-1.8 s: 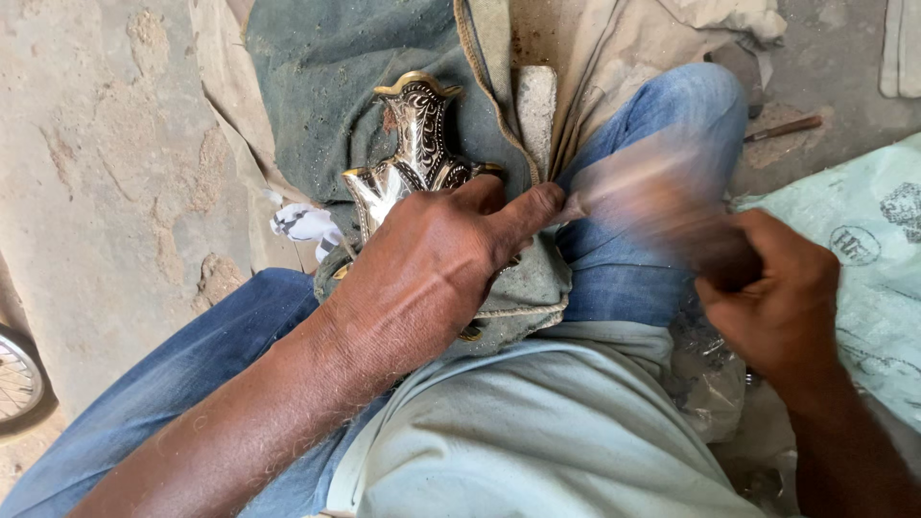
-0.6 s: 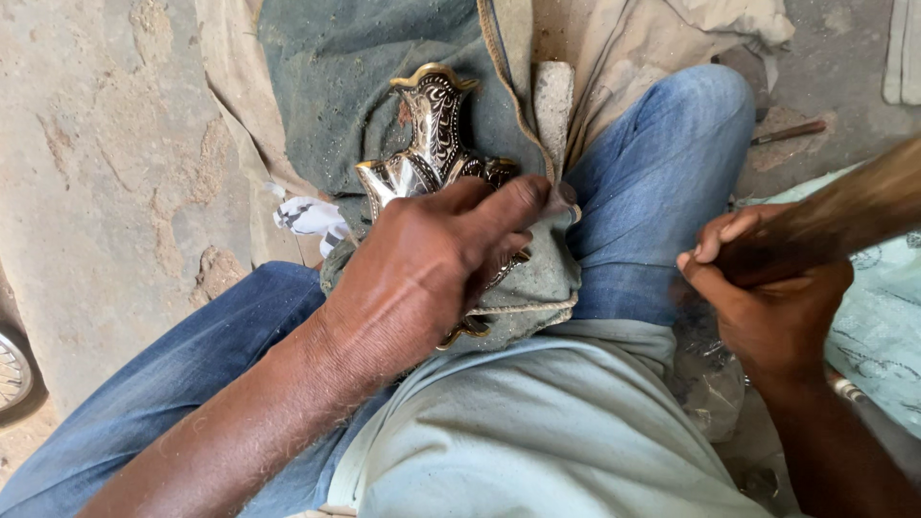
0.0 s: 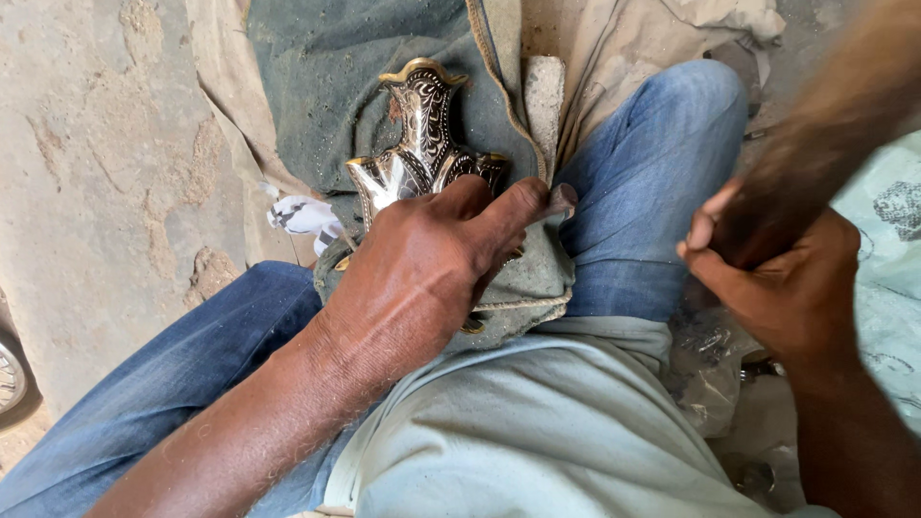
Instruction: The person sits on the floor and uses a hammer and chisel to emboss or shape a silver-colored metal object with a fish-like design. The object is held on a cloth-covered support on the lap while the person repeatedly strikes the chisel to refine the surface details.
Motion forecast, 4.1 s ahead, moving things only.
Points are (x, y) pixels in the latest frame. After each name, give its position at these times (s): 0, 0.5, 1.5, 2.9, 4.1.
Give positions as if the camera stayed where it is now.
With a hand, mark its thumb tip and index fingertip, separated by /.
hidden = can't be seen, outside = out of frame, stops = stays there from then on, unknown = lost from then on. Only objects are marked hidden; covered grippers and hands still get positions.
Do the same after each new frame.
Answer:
wooden mallet stick: (817, 144) (662, 212) (783, 159) (753, 160) (630, 230)
small steel chisel: (550, 204) (547, 211) (541, 230) (525, 229) hidden
left hand: (490, 249)/(539, 182) (481, 252)/(536, 181) (467, 272)/(536, 201) (481, 271)/(514, 213) (467, 294)/(504, 235)
right hand: (702, 248)/(721, 211) (699, 257)/(700, 216) (686, 244)/(704, 226) (685, 254)/(692, 230) (695, 234)/(697, 222)

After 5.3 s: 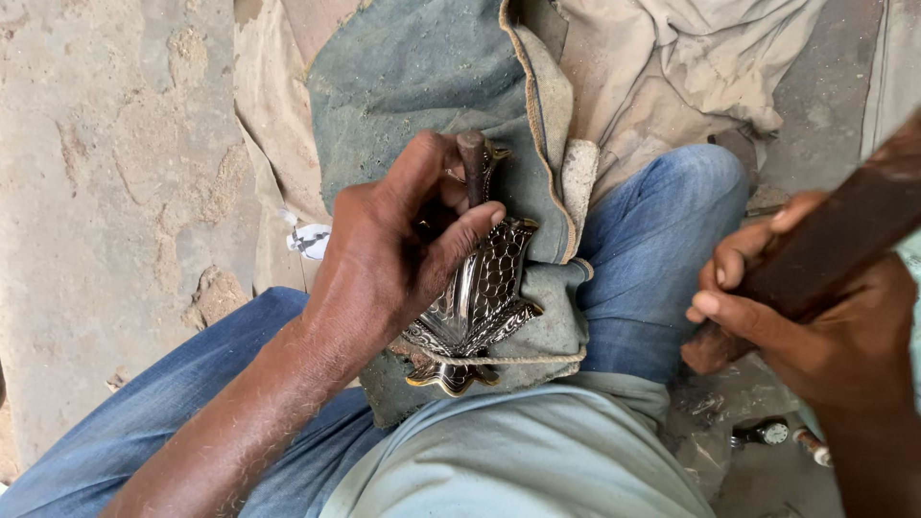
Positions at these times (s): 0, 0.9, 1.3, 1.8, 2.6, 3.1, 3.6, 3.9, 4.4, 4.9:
wooden mallet stick: (820, 252) (669, 126) (631, 133) (639, 143) (618, 168) (607, 186) (652, 135) (578, 198) (635, 136) (575, 213)
small steel chisel: (473, 173) (502, 185) (501, 191) (504, 207) (494, 220) (490, 231) (481, 236) (485, 249) (481, 248) (482, 259)
left hand: (490, 221)/(458, 193) (510, 226)/(507, 167) (510, 233)/(506, 174) (504, 247)/(498, 199) (497, 258)/(493, 209) (496, 264)/(488, 218) (496, 265)/(481, 226) (493, 272)/(479, 231) (496, 277)/(482, 239) (495, 279)/(480, 253)
right hand: (733, 303)/(783, 237) (707, 236)/(727, 185) (708, 237)/(717, 176) (721, 230)/(724, 180) (704, 243)/(709, 181) (718, 243)/(724, 190) (715, 242)/(724, 192) (707, 246)/(707, 199) (704, 242)/(720, 188) (723, 260)/(710, 204)

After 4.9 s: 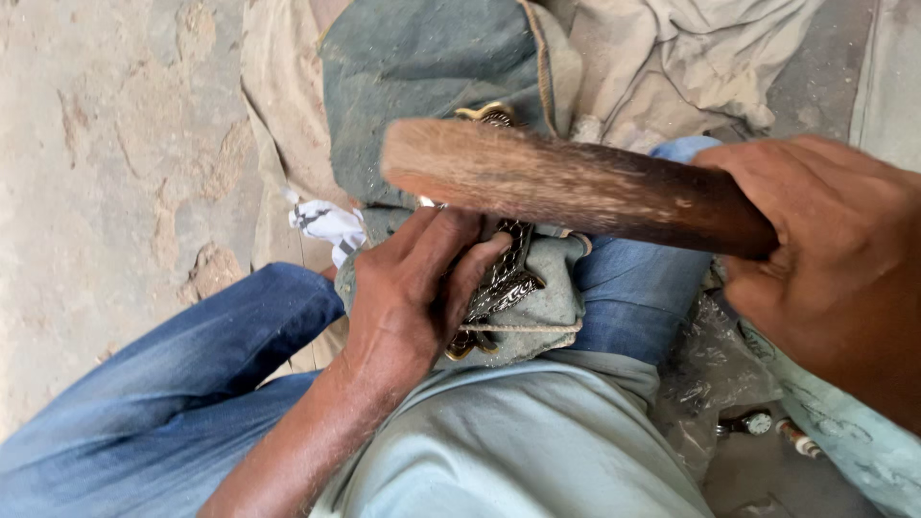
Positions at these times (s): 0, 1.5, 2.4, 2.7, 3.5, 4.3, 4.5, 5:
wooden mallet stick: (578, 187) (690, 131) (589, 220) (616, 191) (556, 263) (517, 279) (638, 178) (698, 198)
small steel chisel: (488, 227) (494, 241) (488, 260) (488, 262) hidden hidden (488, 280) (405, 247)
left hand: (500, 247)/(486, 221) (497, 268)/(485, 233) (500, 276)/(491, 242) (491, 282)/(483, 251) (475, 303)/(480, 279) (476, 309)/(480, 279) (474, 307)/(477, 275) (450, 266)/(426, 236)
right hand: (719, 234)/(709, 178) (702, 241)/(730, 201) (718, 258)/(703, 204) (692, 263)/(703, 201) (690, 280)/(681, 226) (682, 300)/(652, 247) (629, 288)/(668, 218) (617, 303)/(640, 262)

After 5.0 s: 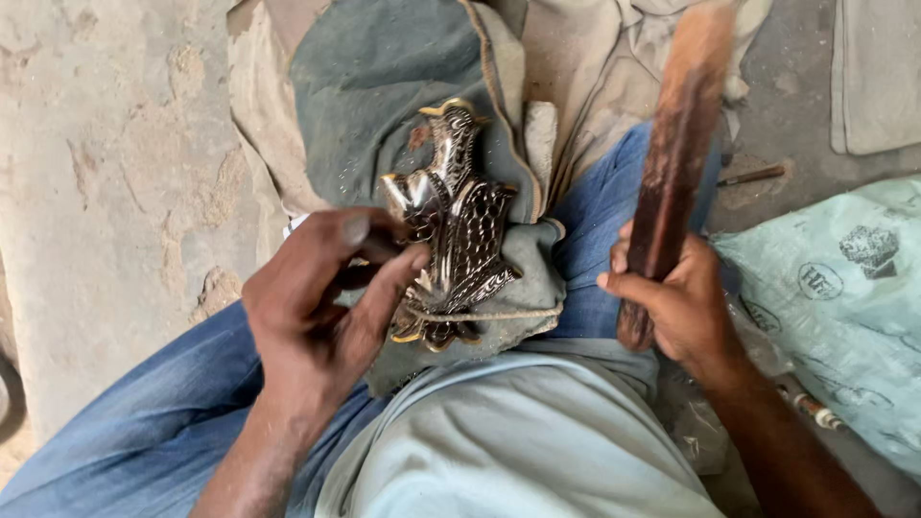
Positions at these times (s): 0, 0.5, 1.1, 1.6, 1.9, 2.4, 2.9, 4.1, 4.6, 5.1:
wooden mallet stick: (673, 173) (707, 220) (655, 204) (824, 198) (664, 187) (636, 191) (712, 167) (666, 161) (694, 164) (786, 140)
small steel chisel: (374, 242) (543, 150) (542, 176) (550, 150) (542, 164) (533, 179) (551, 181) (522, 172) (528, 175) (534, 179)
left hand: (421, 256)/(393, 229) (536, 186)/(531, 150) (539, 196)/(562, 152) (543, 181)/(560, 135) (539, 184)/(548, 150) (530, 193)/(537, 157) (524, 214)/(539, 168) (520, 211)/(530, 155) (515, 213)/(535, 164) (516, 217)/(533, 167)
right hand: (606, 285)/(624, 242) (640, 314)/(659, 275) (702, 275)/(729, 256) (720, 226)/(741, 227) (701, 264)/(723, 244) (689, 259)/(716, 243) (703, 249)/(730, 234) (728, 231)/(743, 192) (702, 223)/(717, 176) (705, 226)/(726, 181)

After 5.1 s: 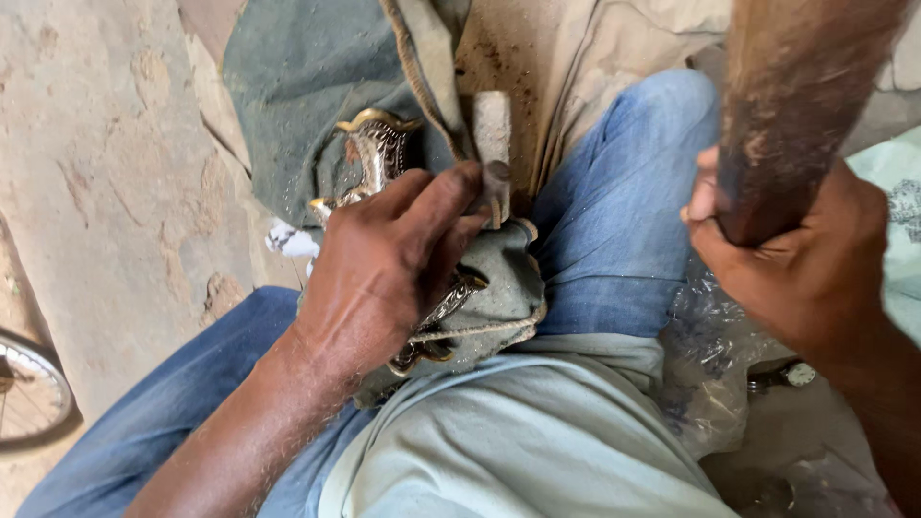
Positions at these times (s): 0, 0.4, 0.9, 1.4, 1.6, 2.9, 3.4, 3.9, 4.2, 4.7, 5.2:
wooden mallet stick: (792, 108) (709, 138) (791, 127) (764, 151) (815, 144) (610, 228) (612, 231) (664, 229) (689, 226) (686, 221) (803, 114)
small steel chisel: (488, 184) (477, 186) (487, 193) (499, 207) (494, 212) hidden (513, 245) (478, 451) (331, 300) (362, 199) (395, 157)
left hand: (474, 228)/(483, 173) (476, 224)/(482, 175) (475, 235)/(480, 183) (476, 247)/(484, 199) (480, 245)/(482, 202) (474, 265)/(483, 210) (457, 280)/(489, 223) (461, 464)/(459, 453) (354, 321)/(346, 306) (380, 235)/(372, 211) (418, 207)/(389, 148)
right hand: (697, 214)/(719, 162) (684, 212)/(708, 173) (688, 203)/(713, 165) (694, 233)/(707, 201) (693, 236)/(710, 200) (695, 269)/(690, 230) (682, 277)/(692, 250) (627, 278)/(638, 249) (646, 268)/(659, 244) (646, 269)/(664, 242) (656, 250)/(668, 184)

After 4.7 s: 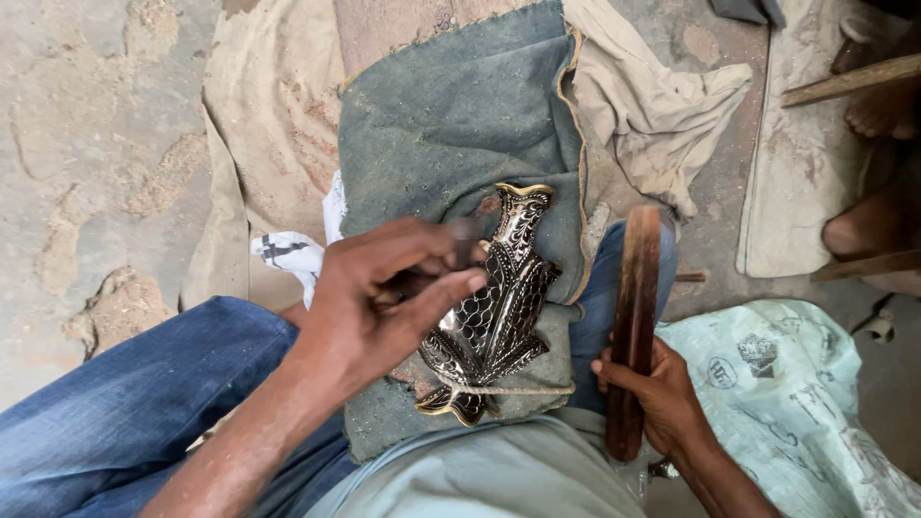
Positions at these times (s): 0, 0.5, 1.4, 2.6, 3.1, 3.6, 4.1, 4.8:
wooden mallet stick: (633, 331) (789, 285) (581, 197) (628, 227) (640, 174) (612, 196) (579, 197) (673, 167)
small steel chisel: (463, 248) (523, 224) (535, 246) (519, 268) (518, 260) (522, 260) (519, 265) (517, 282)
left hand: (472, 285)/(469, 262) (528, 271)/(520, 216) (532, 280)/(533, 229) (526, 289)/(518, 242) (524, 294)/(512, 255) (523, 299)/(516, 260) (521, 305)/(514, 263) (519, 313)/(516, 271)
right hand: (600, 364)/(611, 344) (667, 351)/(686, 304) (687, 237)/(676, 184) (728, 269)/(715, 235) (716, 254)/(715, 228) (692, 251)/(698, 216) (690, 269)/(687, 225) (677, 267)/(676, 224)

